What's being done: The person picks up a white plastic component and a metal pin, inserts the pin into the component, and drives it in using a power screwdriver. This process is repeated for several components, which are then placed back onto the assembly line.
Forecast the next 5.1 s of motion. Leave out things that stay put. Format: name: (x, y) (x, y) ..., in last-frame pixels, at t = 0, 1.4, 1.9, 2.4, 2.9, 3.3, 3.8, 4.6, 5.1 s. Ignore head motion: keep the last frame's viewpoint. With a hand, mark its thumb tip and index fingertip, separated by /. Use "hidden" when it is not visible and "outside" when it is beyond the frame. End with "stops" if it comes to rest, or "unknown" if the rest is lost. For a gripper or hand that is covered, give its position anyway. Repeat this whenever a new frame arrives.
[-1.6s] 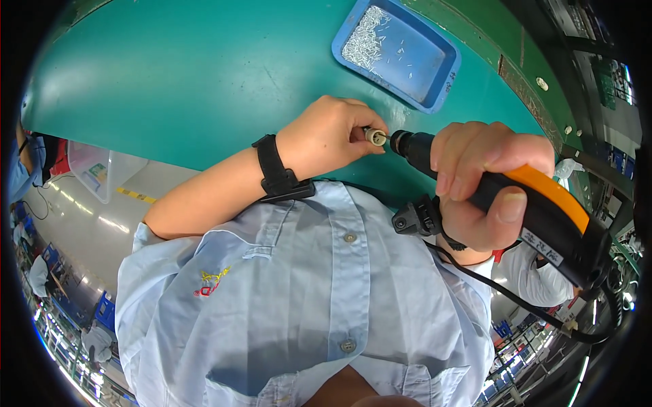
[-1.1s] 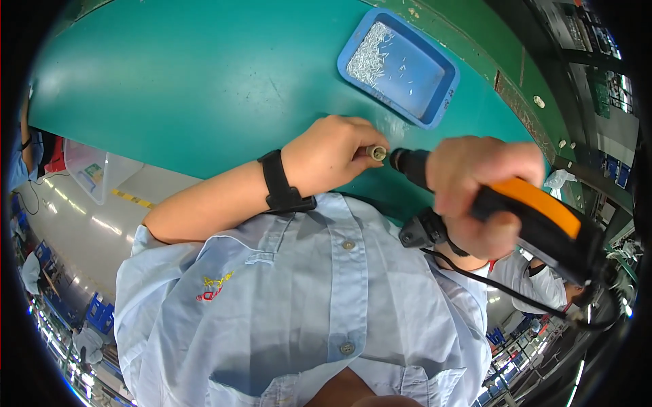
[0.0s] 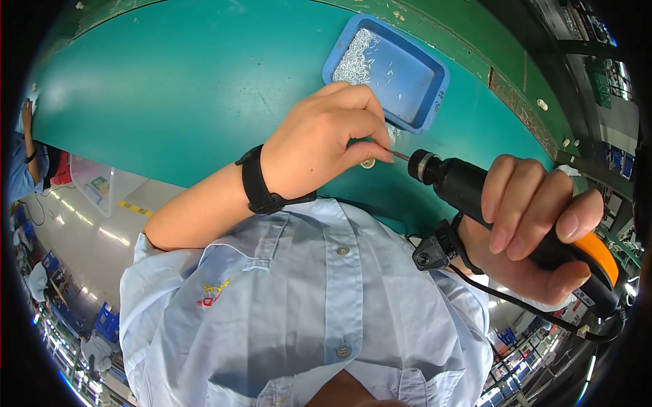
black and orange power screwdriver: (520, 219) (494, 188) (535, 205) (543, 188) (548, 157) (518, 99) (538, 229) (518, 239) (498, 203)
white plastic component: (368, 162) (365, 150) outside (517, 36) stops
white plastic component: hidden hidden hidden hidden outside (354, 157) (353, 153) (352, 145) (357, 141)
left hand: (381, 154)/(382, 144) (362, 160)/(368, 142) outside outside outside (357, 168)/(365, 155) (371, 162)/(386, 148) (366, 164)/(365, 153) (364, 158)/(364, 137)
right hand: (577, 296)/(571, 230) (460, 171)/(446, 134) (571, 251)/(566, 193) (568, 213)/(555, 165) (584, 168)/(563, 116) (516, 68)/(488, 44) (585, 288)/(575, 225) (564, 327)/(564, 247) (539, 242)/(505, 159)

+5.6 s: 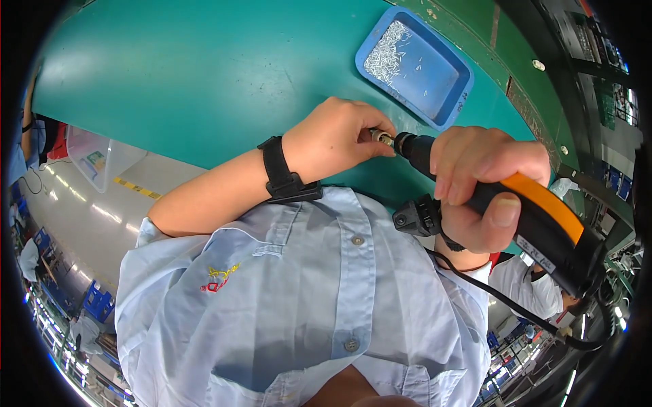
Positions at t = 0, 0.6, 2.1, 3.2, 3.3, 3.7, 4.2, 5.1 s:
black and orange power screwdriver: (504, 201) (533, 133) (510, 164) (558, 206) (556, 202) (554, 192) (553, 191) (541, 216)
white plastic component: (383, 137) (381, 142) (393, 137) (395, 144) (393, 144) (392, 144) (391, 142) (392, 137)
left hand: (387, 153)/(390, 134) (386, 156)/(391, 138) (421, 135)/(417, 126) (399, 162)/(398, 150) (397, 161)/(398, 150) (394, 161)/(402, 147) (392, 157)/(395, 140) (383, 146)/(390, 131)
right hand: (508, 219)/(488, 159) (567, 133)/(539, 94) (581, 203)/(560, 158) (595, 213)/(586, 178) (595, 210)/(585, 176) (593, 198)/(582, 168) (593, 197)/(577, 165) (582, 259)/(580, 198)

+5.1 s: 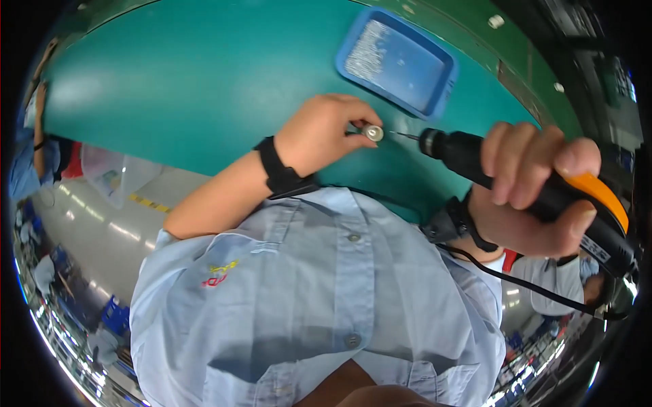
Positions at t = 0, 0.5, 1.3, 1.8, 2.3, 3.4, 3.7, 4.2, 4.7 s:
black and orange power screwdriver: (530, 188) (512, 178) (566, 229) (605, 233) (586, 150) (552, 197) (539, 211) (514, 176) (502, 152)
white plastic component: (373, 132) (387, 138) (384, 94) outside stops
white plastic component: (496, 21) (496, 21) (496, 21) outside outside (363, 76) (369, 124) (378, 126) (384, 128)
left hand: (373, 144)/(377, 128) (381, 148)/(386, 131) (379, 113)/(386, 94) outside outside (391, 134)/(402, 119) (386, 141)/(389, 129) (381, 144)/(385, 121) (391, 144)/(390, 123)
right hand: (589, 234)/(573, 159) (530, 176)/(497, 123) (595, 294)/(602, 235) (621, 294)/(634, 231) (630, 179)/(620, 118) (612, 256)/(608, 191) (590, 290)/(597, 215) (558, 197)/(533, 120) (512, 144)/(484, 106)

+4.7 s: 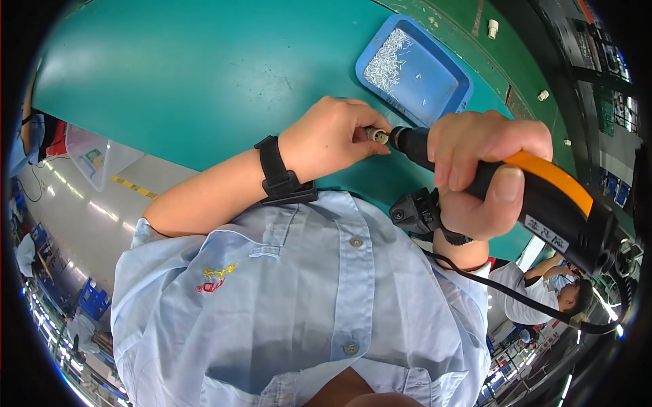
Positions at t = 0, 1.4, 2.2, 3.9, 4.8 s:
black and orange power screwdriver: (504, 183) (561, 150) (552, 215) (505, 189) (512, 185)
left hand: (382, 152)/(383, 130) (422, 86)/(419, 80) (406, 129)/(414, 122) (373, 151)/(387, 136) (370, 149)/(387, 135)
right hand: (517, 179)/(492, 133) (598, 154)/(583, 114) (599, 279)/(613, 222) (549, 229)/(506, 151) (557, 226)/(518, 146)

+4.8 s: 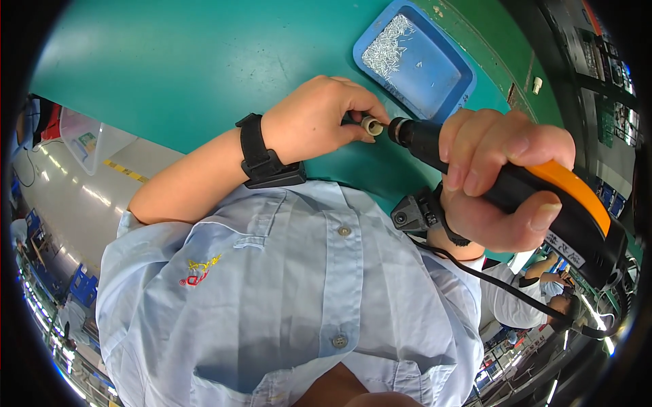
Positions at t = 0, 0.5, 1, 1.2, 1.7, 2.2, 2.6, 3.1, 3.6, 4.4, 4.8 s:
black and orange power screwdriver: (511, 183) (498, 188) (502, 149) (497, 140) (502, 147) (537, 227) (512, 204) (487, 204) (494, 188) (495, 198) (497, 209)
white plastic component: (373, 126) (372, 128) (371, 122) (371, 122) (372, 113) (364, 115) (370, 117) (376, 127) (378, 127) (386, 136) (390, 144)
left hand: (365, 135)/(383, 122) (367, 139)/(381, 123) (367, 134)/(377, 117) (365, 132)/(375, 116) (371, 126)/(381, 108) (362, 126)/(375, 116) (368, 129)/(378, 116) (371, 137)/(381, 124) (371, 139)/(381, 124) (377, 145)/(387, 132) (379, 151)/(391, 140)
right hand: (555, 230)/(521, 144) (534, 241)/(501, 150) (527, 138)/(487, 103) (508, 110)/(470, 84) (532, 159)/(485, 63) (562, 317)/(607, 179) (543, 309)/(575, 161) (520, 299)/(516, 167) (530, 299)/(507, 138) (520, 315)/(511, 166) (516, 328)/(516, 184)

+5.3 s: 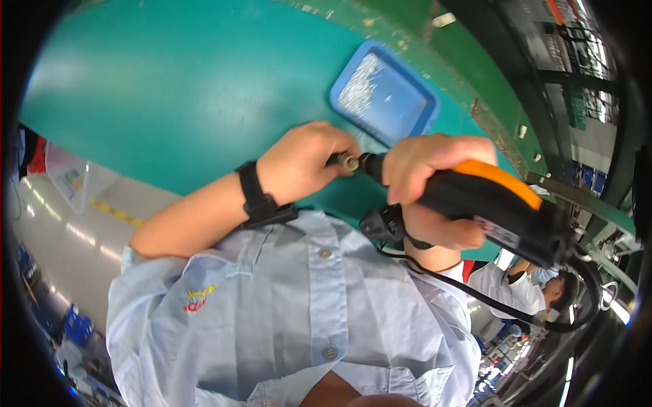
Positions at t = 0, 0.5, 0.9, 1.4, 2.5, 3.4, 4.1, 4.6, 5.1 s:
black and orange power screwdriver: (464, 198) (545, 244) (569, 239) (570, 160) (521, 215) (514, 229) (495, 222) (491, 211) (487, 122)
white plastic component: (349, 162) outside outside outside outside outside outside outside hidden
white plastic component: hidden outside outside outside (366, 173) hidden (366, 168) stops
left hand: (348, 168)/(356, 160) (372, 2)/outside outside outside (386, 157)/(398, 142) (375, 173)/(393, 154) (364, 179)/(371, 167) (363, 178)/(370, 167) (366, 187)/(374, 160)
right hand: (481, 277)/(464, 167) (557, 308)/(587, 235) (584, 275)/(600, 219) (561, 148)/(567, 128) (547, 213)/(543, 176) (547, 265)/(546, 216) (507, 233)/(495, 181) (486, 207)/(474, 174) (486, 96)/(473, 72)

